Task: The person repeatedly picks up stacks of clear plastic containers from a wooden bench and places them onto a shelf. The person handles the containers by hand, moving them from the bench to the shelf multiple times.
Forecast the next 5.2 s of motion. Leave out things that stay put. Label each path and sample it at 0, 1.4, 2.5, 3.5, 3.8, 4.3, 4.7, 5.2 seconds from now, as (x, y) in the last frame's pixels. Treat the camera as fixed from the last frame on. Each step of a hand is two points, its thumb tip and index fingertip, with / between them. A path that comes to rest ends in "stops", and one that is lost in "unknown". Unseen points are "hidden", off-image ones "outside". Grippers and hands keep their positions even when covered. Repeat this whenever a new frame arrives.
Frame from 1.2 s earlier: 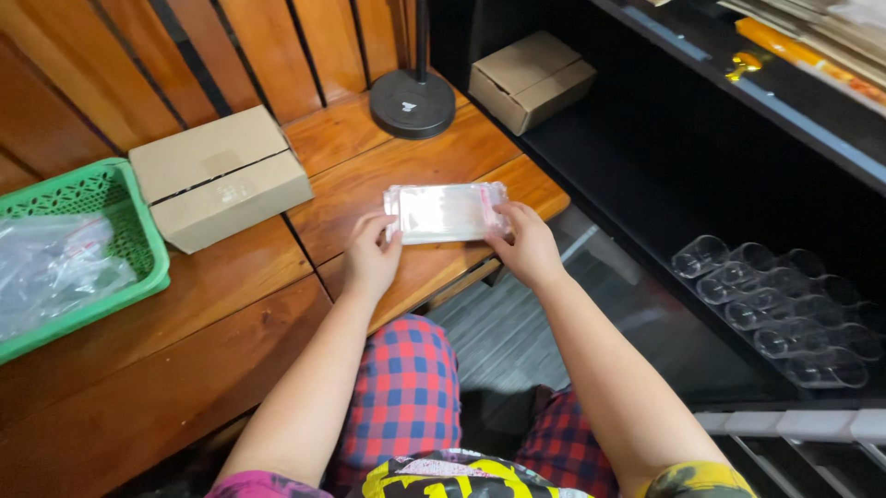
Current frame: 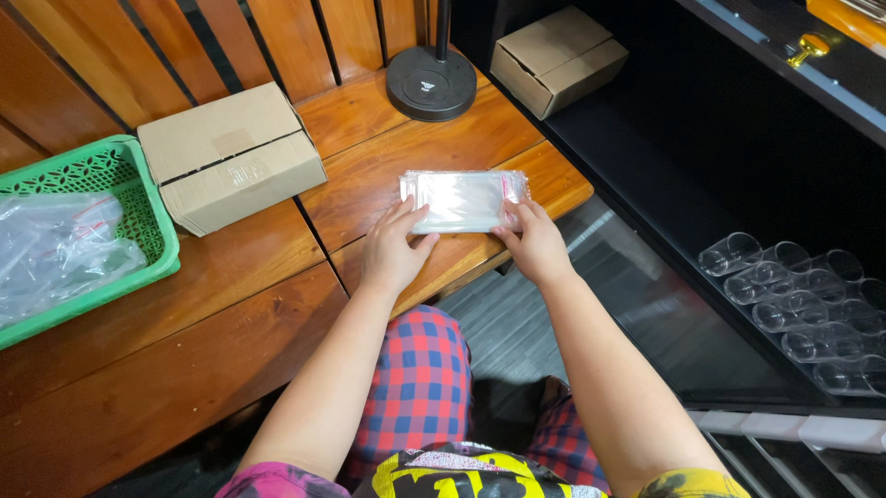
stack of clear plastic sleeves: (462, 202) (457, 204) (467, 196) outside outside outside outside outside
left hand: (436, 238)/(428, 207) (426, 225)/(414, 207) (466, 245)/(443, 194) outside outside outside outside (697, 82)/(708, 50)
right hand: (494, 227)/(507, 203) (489, 224)/(501, 201) (532, 215)/(517, 197) outside outside outside outside outside

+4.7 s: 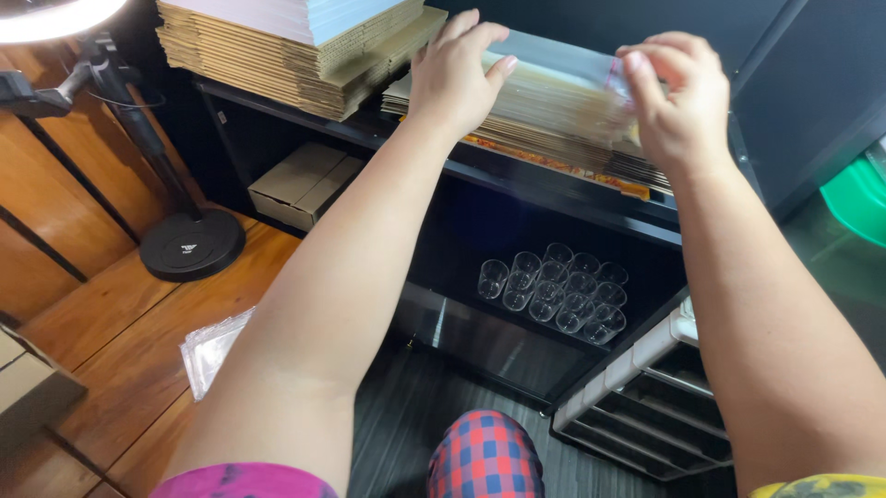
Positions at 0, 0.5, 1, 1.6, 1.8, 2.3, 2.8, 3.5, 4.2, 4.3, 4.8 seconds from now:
stack of clear plastic sleeves: (561, 69) (524, 81) stops
stack of clear plastic sleeves: (219, 351) (219, 351) (219, 351) (205, 352) (197, 354) (201, 351) (199, 352) stops
left hand: (509, 60)/(504, 35) (341, 192)/(334, 171) (220, 357)/(211, 343) (209, 380)/(199, 369) (233, 382)/(199, 362) (233, 385)/(206, 362) (229, 381)/(206, 363) stops
right hand: (630, 56)/(623, 54) (551, 106)/(541, 110) (353, 253)/(347, 247) (293, 358)/(286, 331) (288, 355)/(290, 324) (296, 347)/(294, 322) (298, 343)/(294, 324) (300, 337)/(295, 326) stops

